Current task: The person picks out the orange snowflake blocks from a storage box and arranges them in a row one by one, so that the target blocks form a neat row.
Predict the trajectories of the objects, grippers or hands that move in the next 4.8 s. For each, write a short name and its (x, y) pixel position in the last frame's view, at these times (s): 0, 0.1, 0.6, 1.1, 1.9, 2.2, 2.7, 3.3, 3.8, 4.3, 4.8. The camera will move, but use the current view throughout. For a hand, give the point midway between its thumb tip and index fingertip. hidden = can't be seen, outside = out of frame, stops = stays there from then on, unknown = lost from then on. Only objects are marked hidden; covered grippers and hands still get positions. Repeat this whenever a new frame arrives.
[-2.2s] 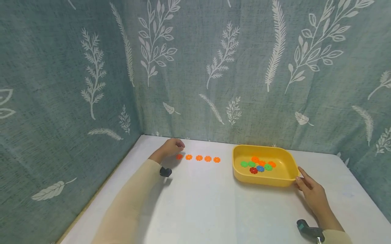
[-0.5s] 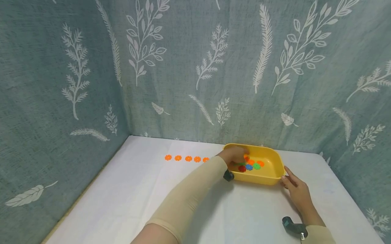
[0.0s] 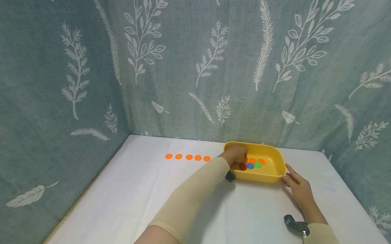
orange snowflake block: (246, 160) (246, 160) (245, 153) (228, 144) (195, 152) (184, 152) (167, 153) (160, 155) stops
left hand: (238, 160) (239, 159) (240, 153) (223, 144) (190, 150) (179, 151) (163, 150) (155, 153) (158, 150) (210, 138) (242, 146)

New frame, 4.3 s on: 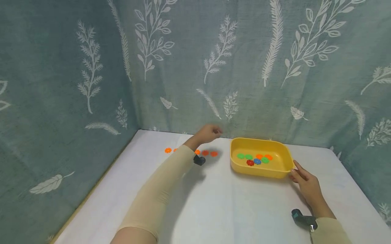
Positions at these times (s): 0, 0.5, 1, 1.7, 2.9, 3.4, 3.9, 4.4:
orange snowflake block: (259, 157) (259, 157) (259, 157) (260, 157) (249, 145) (235, 141) (216, 140) (196, 145)
left hand: (217, 134) (250, 141) (255, 152) (254, 156) (244, 145) (229, 140) (210, 139) (191, 144)

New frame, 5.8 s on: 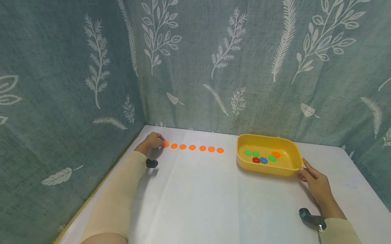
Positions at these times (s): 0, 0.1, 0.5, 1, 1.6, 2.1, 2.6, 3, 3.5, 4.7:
orange snowflake block: (276, 155) (276, 155) (276, 155) (276, 155) (276, 155) (276, 155) (276, 155) (276, 155) (278, 154) (279, 142)
left hand: (160, 144) (160, 144) (160, 143) (160, 144) (193, 124) (238, 125) (260, 137) (268, 145) (271, 153) (272, 143)

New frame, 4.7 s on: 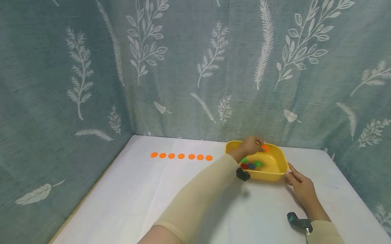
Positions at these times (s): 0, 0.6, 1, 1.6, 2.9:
orange snowflake block: (265, 147) (243, 145) (222, 141) (192, 143) (150, 152)
left hand: (259, 149) (238, 145) (217, 142) (187, 143) (143, 151)

